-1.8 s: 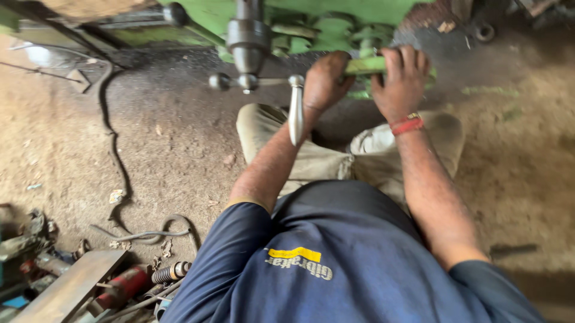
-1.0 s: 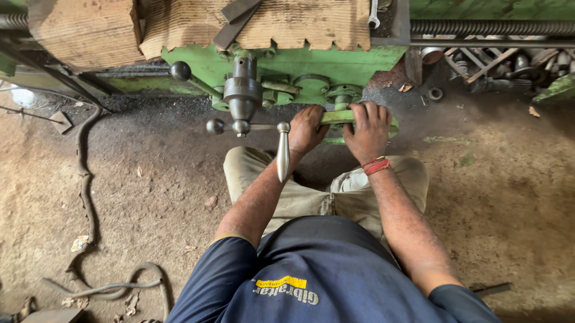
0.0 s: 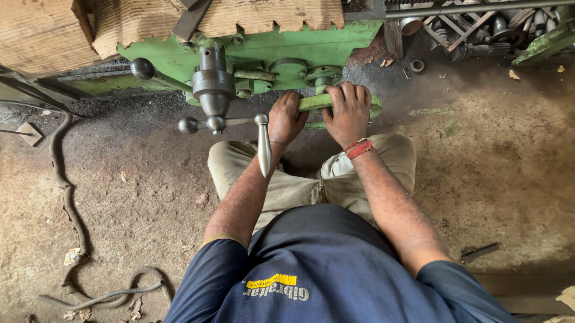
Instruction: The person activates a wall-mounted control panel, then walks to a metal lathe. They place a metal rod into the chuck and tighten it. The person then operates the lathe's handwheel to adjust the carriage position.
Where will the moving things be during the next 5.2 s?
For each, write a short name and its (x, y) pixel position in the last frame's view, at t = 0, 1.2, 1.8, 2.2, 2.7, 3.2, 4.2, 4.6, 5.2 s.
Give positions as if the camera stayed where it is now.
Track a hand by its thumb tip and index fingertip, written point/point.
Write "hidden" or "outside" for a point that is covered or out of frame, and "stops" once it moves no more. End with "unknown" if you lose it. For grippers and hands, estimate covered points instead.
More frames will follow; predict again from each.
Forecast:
right hand: (325, 109)/(328, 91) (305, 111)/(323, 94) (302, 112)/(322, 96) (301, 113)/(320, 96) (300, 112)/(320, 94) (299, 112)/(319, 95) (298, 113)/(318, 95) stops

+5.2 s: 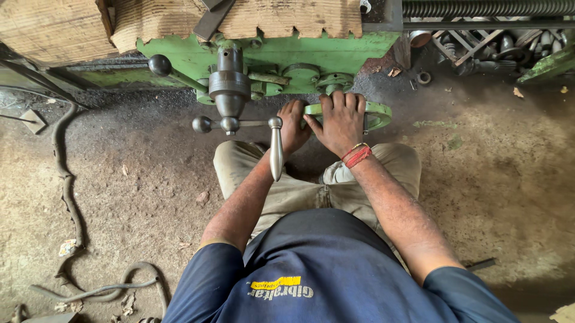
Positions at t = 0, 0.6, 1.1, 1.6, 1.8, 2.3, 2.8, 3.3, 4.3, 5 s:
right hand: (305, 116)/(325, 98) (309, 112)/(317, 92) (318, 118)/(328, 96) (352, 111)/(364, 102) (346, 115)/(364, 105) (344, 113)/(363, 103) (343, 114)/(363, 103) (342, 113)/(362, 102) (339, 113)/(360, 100) (336, 113)/(358, 101)

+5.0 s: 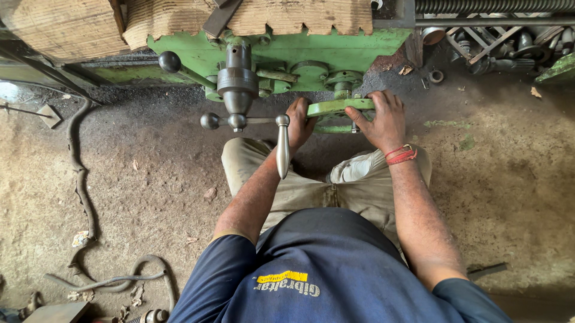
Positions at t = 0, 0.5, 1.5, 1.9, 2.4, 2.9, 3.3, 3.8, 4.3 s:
right hand: (346, 112)/(368, 100) (346, 113)/(371, 102) (343, 113)/(368, 99) (341, 113)/(365, 99) (340, 112)/(364, 97) (338, 112)/(363, 96) stops

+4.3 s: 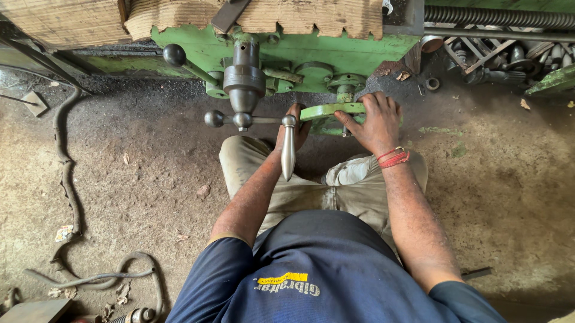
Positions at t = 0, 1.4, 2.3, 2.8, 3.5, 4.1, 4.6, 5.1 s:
left hand: (310, 119)/(305, 108) (310, 118)/(304, 110) (334, 130)/(329, 96) (343, 112)/(334, 90) (347, 111)/(335, 89) (342, 114)/(335, 89) (333, 120)/(326, 98) (333, 120)/(325, 95)
right hand: (335, 117)/(362, 102) (330, 117)/(357, 102) (330, 109)/(348, 97) (333, 103)/(345, 78) (344, 106)/(353, 87) (373, 110)/(385, 97) (365, 114)/(380, 101) (364, 114)/(380, 101)

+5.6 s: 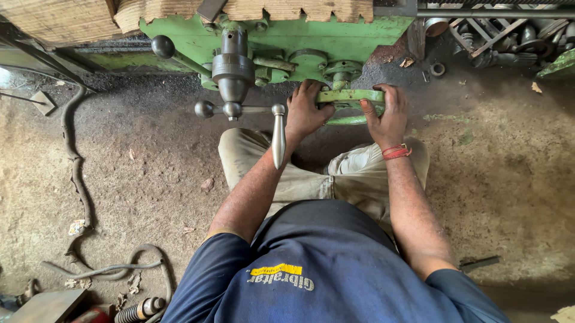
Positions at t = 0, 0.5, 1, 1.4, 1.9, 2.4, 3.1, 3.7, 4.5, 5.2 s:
left hand: (330, 109)/(323, 85) (329, 109)/(321, 85) (327, 109)/(319, 85) (325, 109)/(318, 84) (324, 109)/(317, 86) (323, 108)/(317, 86) (322, 108)/(316, 87) (320, 108)/(315, 91) (317, 110)/(312, 92) (316, 110)/(312, 93)
right hand: (361, 102)/(377, 88) (359, 102)/(376, 88) (357, 103)/(375, 88) (355, 102)/(374, 88) (354, 102)/(372, 88) (352, 102)/(372, 87) (350, 101)/(371, 86) (348, 102)/(368, 88) (345, 103)/(366, 89) (343, 103)/(364, 88)

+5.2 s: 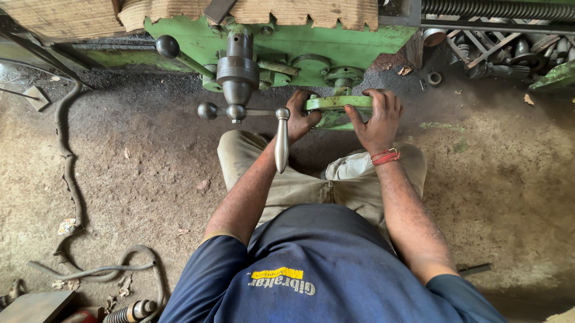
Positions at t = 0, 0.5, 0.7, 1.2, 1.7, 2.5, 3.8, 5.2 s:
right hand: (345, 108)/(366, 94) (344, 108)/(365, 93) (343, 108)/(365, 93) (342, 108)/(365, 93) (340, 109)/(364, 93) (337, 109)/(361, 93) (333, 109)/(358, 93) (329, 109)/(354, 91)

